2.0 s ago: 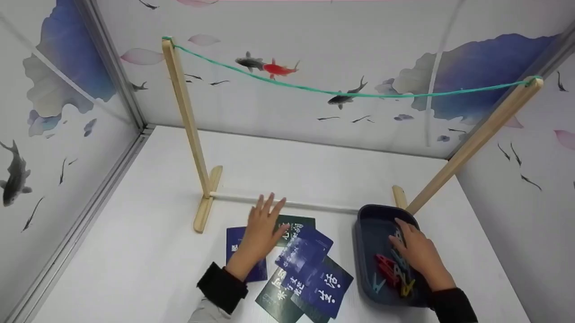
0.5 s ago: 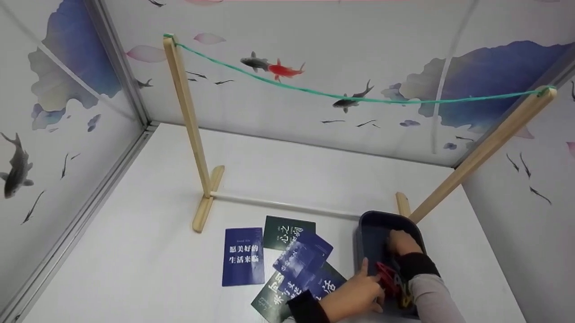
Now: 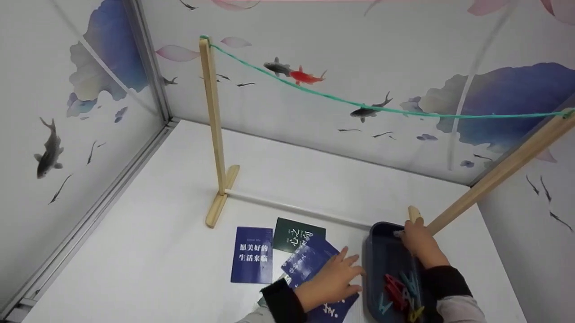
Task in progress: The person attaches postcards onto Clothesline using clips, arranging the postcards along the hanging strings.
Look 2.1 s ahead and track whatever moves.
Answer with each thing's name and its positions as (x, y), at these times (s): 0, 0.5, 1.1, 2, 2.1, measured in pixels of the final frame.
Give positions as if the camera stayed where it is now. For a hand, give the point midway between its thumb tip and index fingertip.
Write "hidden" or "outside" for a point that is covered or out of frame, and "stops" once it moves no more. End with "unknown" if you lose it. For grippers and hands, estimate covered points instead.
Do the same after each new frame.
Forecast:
blue postcard with two lines of white text: (252, 255) (252, 255) (248, 257) (235, 200) hidden
gray clothes clip: (399, 234) (360, 219) (330, 213) (294, 173) hidden
left hand: (365, 282) (285, 229) (255, 245) (238, 188) unknown
right hand: (404, 233) (364, 213) (329, 213) (294, 176) unknown

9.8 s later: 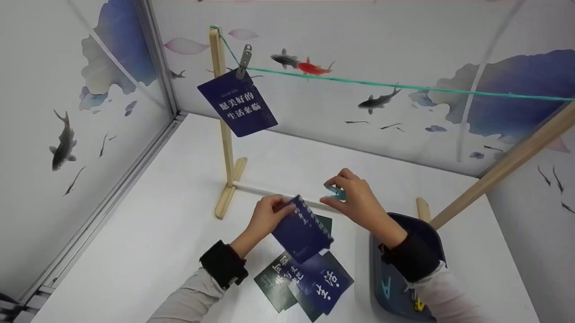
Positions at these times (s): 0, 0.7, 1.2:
blue postcard with small handwritten text: (301, 230) (292, 151) hidden
light blue clothes clip: (336, 192) (321, 112) hidden
left hand: (298, 207) (277, 141) unknown
right hand: (327, 194) (320, 110) unknown

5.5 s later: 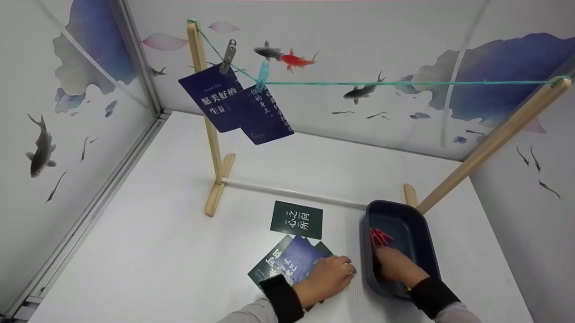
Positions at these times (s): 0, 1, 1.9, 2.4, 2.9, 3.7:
blue postcard with large white characters: (303, 258) (308, 265) (299, 164) (293, 118) (299, 121) hidden
light blue clothes clip: hidden hidden (330, 149) (318, 72) (309, 78) hidden
left hand: (355, 271) (297, 247) (287, 155) (277, 106) (284, 108) unknown
right hand: (381, 263) (341, 253) (337, 145) (329, 59) (316, 63) unknown

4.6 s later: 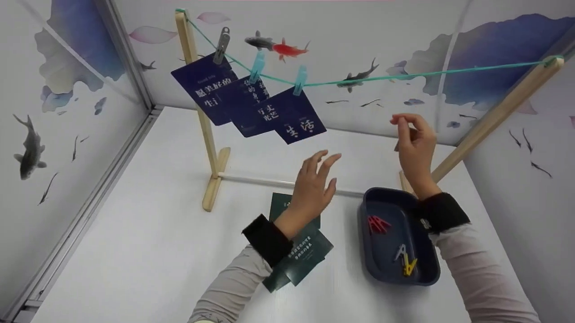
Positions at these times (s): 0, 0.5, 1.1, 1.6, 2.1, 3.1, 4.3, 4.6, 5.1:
dark green postcard with small text: (305, 256) (305, 256) (305, 256) (305, 256) (305, 256) (303, 251) (319, 175) (322, 160) (329, 129)
gray clothes clip: (400, 252) (400, 252) (390, 246) hidden hidden (395, 196) (367, 172) (375, 146) (370, 85)
left hand: (342, 168) (391, 268) (387, 276) (387, 282) (389, 282) (299, 247) (308, 188) (311, 175) (326, 148)
right hand: (398, 121) (388, 216) (394, 245) (379, 229) (378, 234) (390, 195) (367, 175) (375, 149) (378, 82)

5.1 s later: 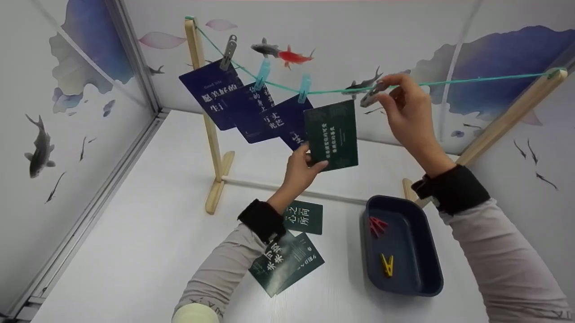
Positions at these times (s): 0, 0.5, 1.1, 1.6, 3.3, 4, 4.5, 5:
dark green postcard with small text: (332, 135) (338, 130) stops
gray clothes clip: (373, 94) (364, 80) (358, 89) (356, 88) (356, 96) stops
yellow clothes clip: (388, 266) (388, 266) (388, 266) (388, 266) hidden hidden (380, 250) (364, 236)
left hand: (328, 155) (339, 150) (341, 145) (342, 162) (383, 286) (365, 284) (336, 270) (280, 256)
right hand: (381, 91) (373, 67) (363, 75) (364, 76) unknown

